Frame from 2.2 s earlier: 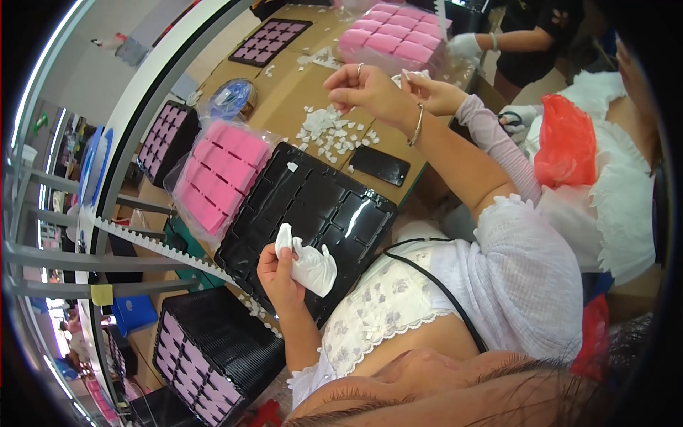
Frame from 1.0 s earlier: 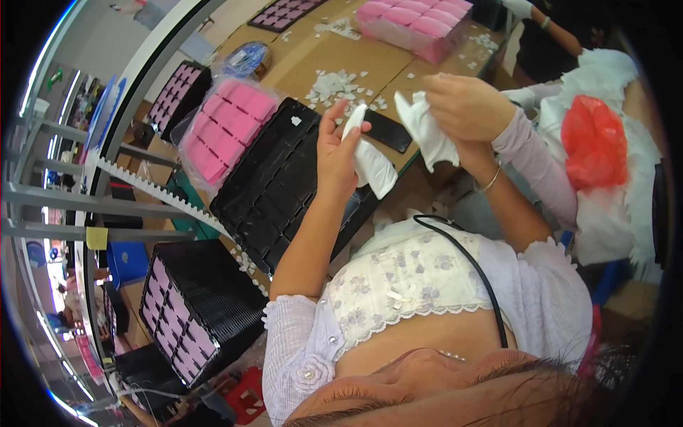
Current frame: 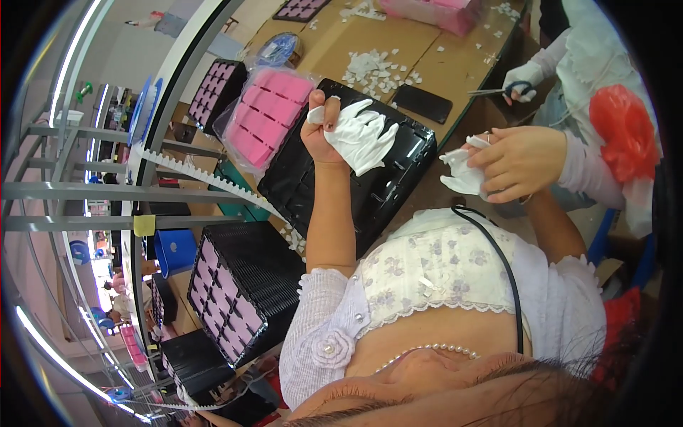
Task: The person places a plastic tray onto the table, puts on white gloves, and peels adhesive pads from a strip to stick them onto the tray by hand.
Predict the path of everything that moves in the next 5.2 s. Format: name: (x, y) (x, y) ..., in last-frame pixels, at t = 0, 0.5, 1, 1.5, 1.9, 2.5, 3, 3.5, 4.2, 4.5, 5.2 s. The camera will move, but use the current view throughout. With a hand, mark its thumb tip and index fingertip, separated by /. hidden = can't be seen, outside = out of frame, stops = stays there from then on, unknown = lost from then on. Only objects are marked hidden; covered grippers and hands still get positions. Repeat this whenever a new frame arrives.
white full-finger glove: (359, 137) (382, 182) (424, 203) (423, 238) (414, 249) hidden hidden hidden hidden hidden hidden
white glove with cut fingertips: (465, 171) (451, 141) (423, 158) (421, 195) (414, 222) (438, 203) (444, 191) (418, 198) (388, 197) (406, 160) (401, 179)
left hand: (319, 115)/(318, 102) (387, 150)/(396, 134) (417, 151)/(417, 143) (445, 201)/(435, 193) (428, 198)/(427, 198) (472, 219)/(469, 220) (481, 225)/(480, 223) (476, 237)/(474, 234) (474, 234)/(469, 234) (450, 201)/(434, 184) (456, 219)/(449, 218)
right hand: (494, 136)/(470, 148) (501, 104)/(463, 111) (464, 163)/(454, 135) (444, 196)/(439, 160) (452, 203)/(442, 183) (473, 191)/(464, 181) (471, 169)/(464, 155) (449, 161)/(431, 147) (402, 148)/(376, 127) (401, 115)/(395, 85) (387, 133)/(382, 110)

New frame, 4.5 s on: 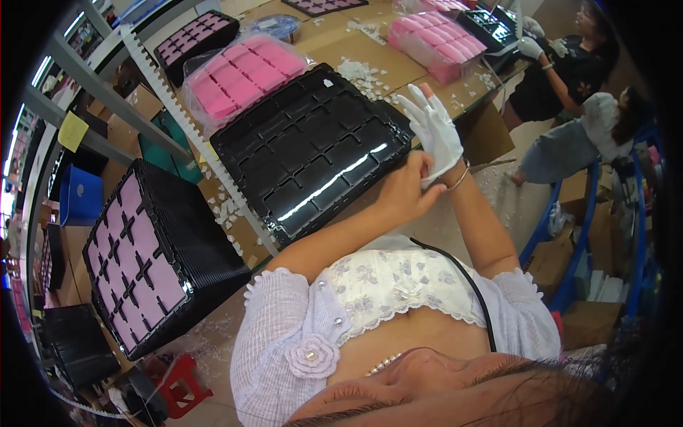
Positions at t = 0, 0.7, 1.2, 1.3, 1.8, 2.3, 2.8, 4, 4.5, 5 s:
white full-finger glove: hidden hidden (407, 215) (409, 212) (389, 227) (367, 244) (311, 242) (252, 258) (242, 244) (285, 237)
white glove with cut fingertips: (435, 137) (432, 147) (447, 141) (445, 137) (352, 158) (365, 187) (342, 162) hidden hidden hidden
left hand: (442, 189)/(432, 172) (440, 208)/(436, 205) (437, 174)/(440, 172) (436, 175)/(438, 176) (409, 188)/(402, 185) (362, 214)/(343, 210) (299, 273)/(296, 269) (220, 272)/(213, 270) (240, 259)/(230, 249) (278, 227)/(265, 202)
right hand: (430, 107)/(421, 87) (416, 115)/(405, 100) (503, 110)/(437, 73) (501, 105)/(435, 67) (406, 89)/(297, 101) (360, 221)/(327, 215) (308, 194)/(313, 192) (227, 252)/(238, 239) (289, 268)/(284, 264) (347, 265)/(341, 261)

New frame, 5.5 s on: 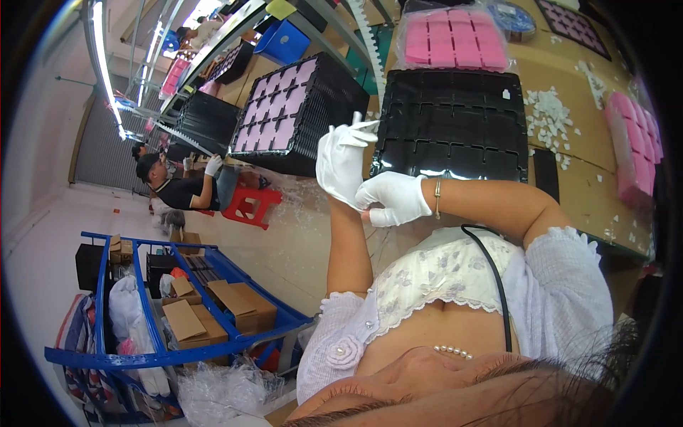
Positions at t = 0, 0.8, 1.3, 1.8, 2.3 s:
left hand: (360, 144)/(364, 137) (324, 134)/(354, 116) (327, 127)/(338, 101) (313, 135)/(331, 105) (319, 142)/(344, 107)
right hand: (367, 218)/(368, 213) (365, 217)/(369, 215) (376, 219)/(376, 214) (371, 202)/(377, 190) (368, 123)/(367, 103)

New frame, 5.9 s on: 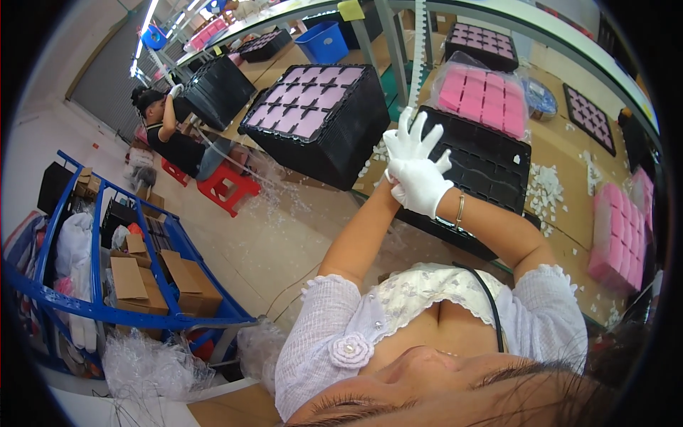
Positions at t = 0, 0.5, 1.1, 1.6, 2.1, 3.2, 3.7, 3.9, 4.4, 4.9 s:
black plastic tray: (470, 173) (470, 173) (470, 173) (470, 173) (470, 173) (456, 184) (457, 180) (455, 188) (455, 189) (457, 177)
white full-finger glove: (399, 144) (383, 147) (394, 157) (385, 147) hidden hidden hidden hidden hidden hidden
left hand: (440, 153)/(437, 130) (368, 121)/(375, 110) (376, 124)/(396, 114) (374, 116)/(384, 110) (367, 154)/(373, 148) (368, 188)/(373, 183) (363, 189)/(365, 181) (359, 198)/(360, 190) (357, 200)/(357, 191) (379, 176)/(373, 163)
right hand: (396, 184)/(393, 179) (402, 180)/(405, 169) (394, 215)/(391, 209) (394, 190)/(394, 189) (384, 183)/(382, 179) (520, 162)/(532, 163) (517, 161)/(518, 153) stops

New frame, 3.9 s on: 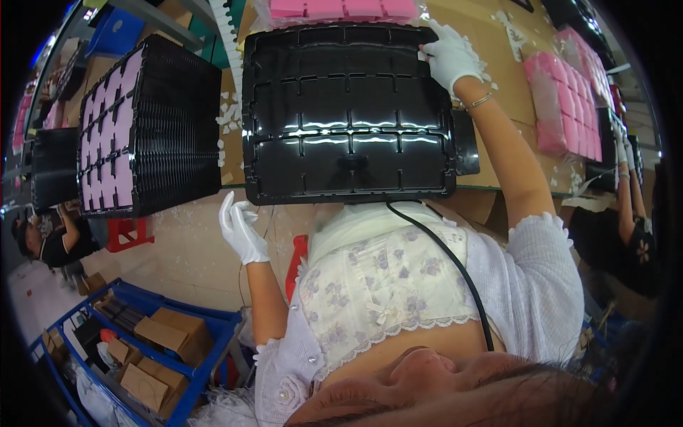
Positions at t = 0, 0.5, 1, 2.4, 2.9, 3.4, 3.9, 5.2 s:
white strip of adhesive pads: (232, 53) (232, 53) (232, 53) (232, 53) (232, 53) (232, 53) (216, 88) (266, 82)
left hand: (236, 207)/(231, 195) (236, 212)/(230, 199) (242, 168)/(226, 153) (252, 165)/(246, 150) (248, 165)/(243, 150) (243, 110)/(239, 103) (220, 133)/(221, 126) (280, 146)/(286, 144)
right hand: (432, 57)/(425, 49) (429, 51)/(426, 49) (436, 56)/(428, 48) (436, 54)/(434, 53) (481, 39)/(478, 34) (353, 83)/(342, 66) (235, 166)/(240, 139) (302, 165)/(293, 164)

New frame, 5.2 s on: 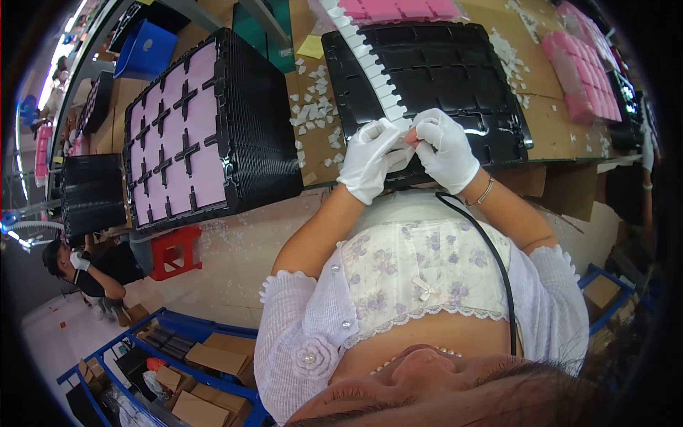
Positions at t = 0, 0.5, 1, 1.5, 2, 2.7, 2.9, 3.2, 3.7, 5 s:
white strip of adhesive pads: (371, 69) (374, 71) (341, 63) (341, 68) (366, 69) (347, 71) (366, 65) (318, 60) (337, 73) (346, 62)
left hand: (393, 129)/(396, 127) (370, 119)/(343, 98) (367, 120)/(324, 95) (294, 114)/(330, 100) (334, 119)/(351, 120) (379, 120)/(375, 125) (383, 121)/(380, 126) (347, 130)/(347, 132) (353, 132)/(353, 134) (369, 127)/(364, 129)
right hand: (420, 143)/(415, 141) (396, 148)/(403, 138) (370, 147)/(375, 147) (380, 134)/(380, 130) (381, 140)/(385, 127) (396, 142)/(394, 134) (407, 158)/(408, 154) (531, 122)/(528, 120) (512, 133)/(511, 134) (505, 134)/(508, 135)

